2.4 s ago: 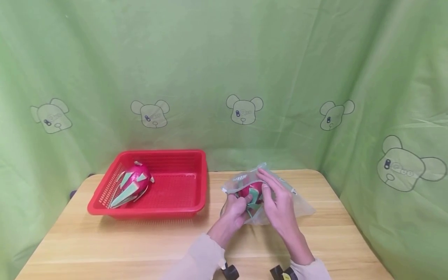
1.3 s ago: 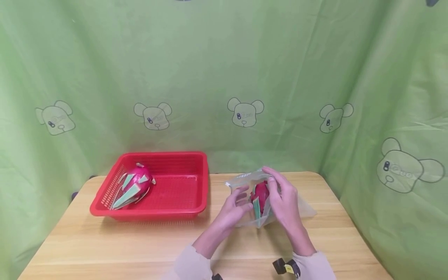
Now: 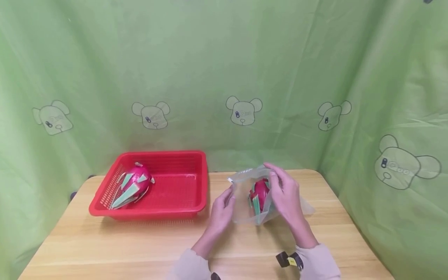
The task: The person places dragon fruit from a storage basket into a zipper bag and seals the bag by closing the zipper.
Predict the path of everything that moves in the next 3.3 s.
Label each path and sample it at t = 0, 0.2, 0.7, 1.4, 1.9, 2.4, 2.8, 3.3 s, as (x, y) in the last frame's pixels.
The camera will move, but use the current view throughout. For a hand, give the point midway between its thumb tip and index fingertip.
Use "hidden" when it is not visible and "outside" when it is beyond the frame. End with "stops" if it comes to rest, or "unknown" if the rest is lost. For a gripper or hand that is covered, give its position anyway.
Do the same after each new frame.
translucent zipper bag: (265, 196) (261, 194) (259, 189) (258, 182) (257, 182) (255, 178) (254, 170) (254, 172)
pink dragon fruit with green leaves: (260, 195) (260, 195) (257, 194) (255, 188) (251, 195) (247, 193) stops
left hand: (244, 188) (245, 184) (244, 175) (242, 159) (242, 147) (242, 133) (244, 124) (245, 125)
right hand: (278, 167) (279, 166) (285, 157) (289, 145) (290, 143) (289, 139) (292, 130) (285, 139)

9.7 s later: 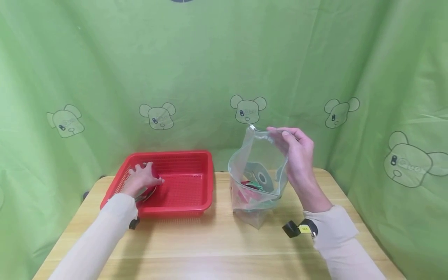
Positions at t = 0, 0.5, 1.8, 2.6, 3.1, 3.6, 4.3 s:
pink dragon fruit with green leaves: (144, 187) (148, 182) (150, 182) (146, 177) (144, 175) (137, 168) (132, 164)
left hand: (169, 173) (162, 171) (161, 181) (157, 172) (150, 168) (140, 163) (144, 165)

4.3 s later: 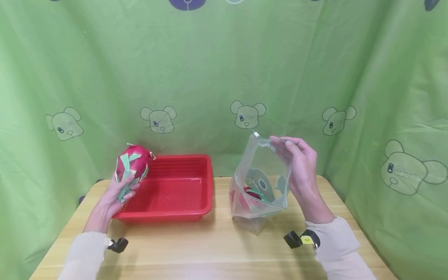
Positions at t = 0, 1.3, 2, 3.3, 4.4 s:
pink dragon fruit with green leaves: (132, 167) (132, 170) (128, 167) (128, 163) (138, 158)
left hand: (143, 168) (136, 178) (130, 175) (129, 174) (137, 166)

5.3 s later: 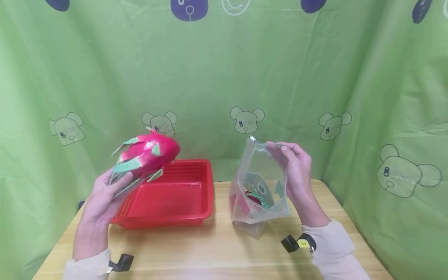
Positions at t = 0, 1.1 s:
pink dragon fruit with green leaves: (149, 156) (175, 153)
left hand: (146, 167) (169, 161)

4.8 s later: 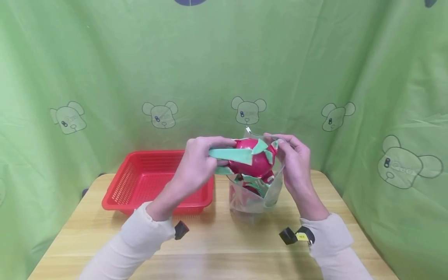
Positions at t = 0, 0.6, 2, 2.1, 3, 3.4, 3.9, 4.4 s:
translucent zipper bag: (255, 194) (255, 191) (257, 183) stops
pink dragon fruit with green leaves: (251, 158) (252, 159) (254, 169) (254, 171) (255, 177) (251, 179) stops
left hand: (240, 150) (250, 153) (264, 170) (264, 170) (267, 172) (265, 173) (246, 147) (265, 144)

